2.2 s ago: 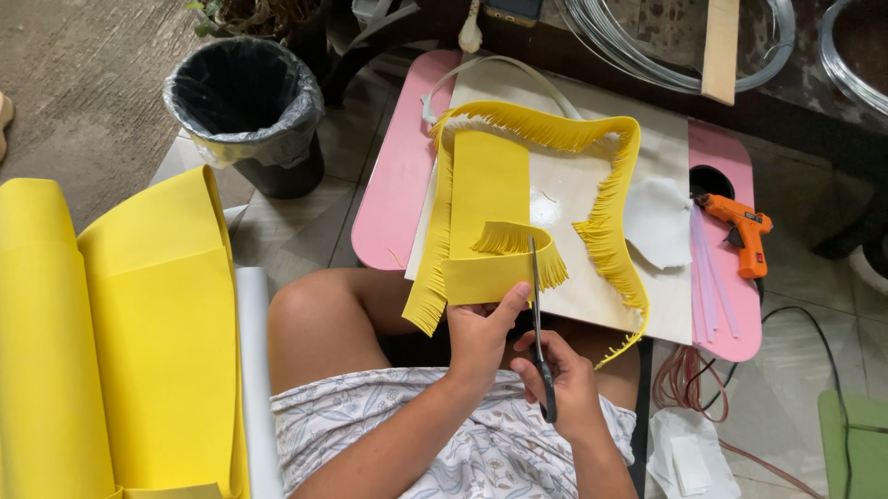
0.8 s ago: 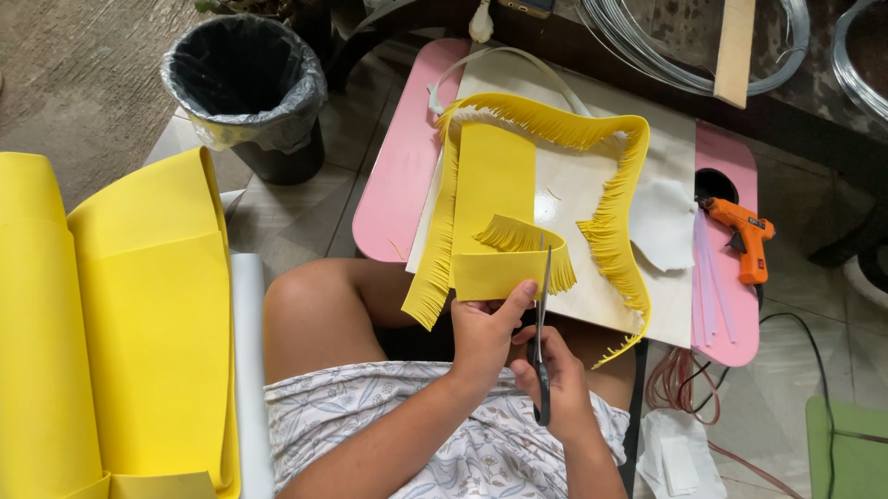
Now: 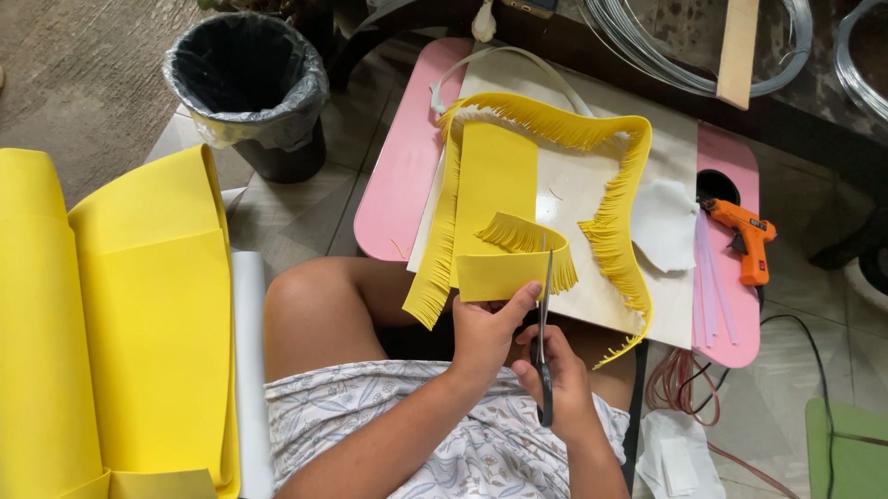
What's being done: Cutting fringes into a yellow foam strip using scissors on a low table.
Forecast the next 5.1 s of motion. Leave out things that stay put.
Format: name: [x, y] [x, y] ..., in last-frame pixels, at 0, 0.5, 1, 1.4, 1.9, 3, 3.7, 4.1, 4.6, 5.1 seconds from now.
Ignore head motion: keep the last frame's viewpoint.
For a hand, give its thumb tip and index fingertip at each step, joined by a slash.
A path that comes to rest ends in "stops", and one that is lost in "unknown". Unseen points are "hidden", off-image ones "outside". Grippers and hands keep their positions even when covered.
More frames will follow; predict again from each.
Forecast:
short partly fringed yellow foam strip: [522, 272] [520, 271] [515, 267] [510, 261] [511, 270] [540, 266] [538, 267] [533, 266] [523, 257] [532, 259]
left hand: [534, 289]/[530, 293] [529, 290]/[524, 289] [525, 286]/[524, 285] [521, 282]/[520, 283] [519, 287]/[514, 279] [547, 285]/[537, 270] [543, 285]/[532, 268] [542, 284]/[525, 262] [528, 274]/[520, 258] [533, 275]/[527, 267]
right hand: [512, 366]/[522, 343] [515, 362]/[522, 349] [516, 357]/[523, 345] [518, 352]/[519, 341] [510, 359]/[516, 348] [532, 363]/[540, 352] [529, 362]/[536, 352] [526, 359]/[533, 348] [512, 353]/[520, 342] [525, 361]/[524, 337]

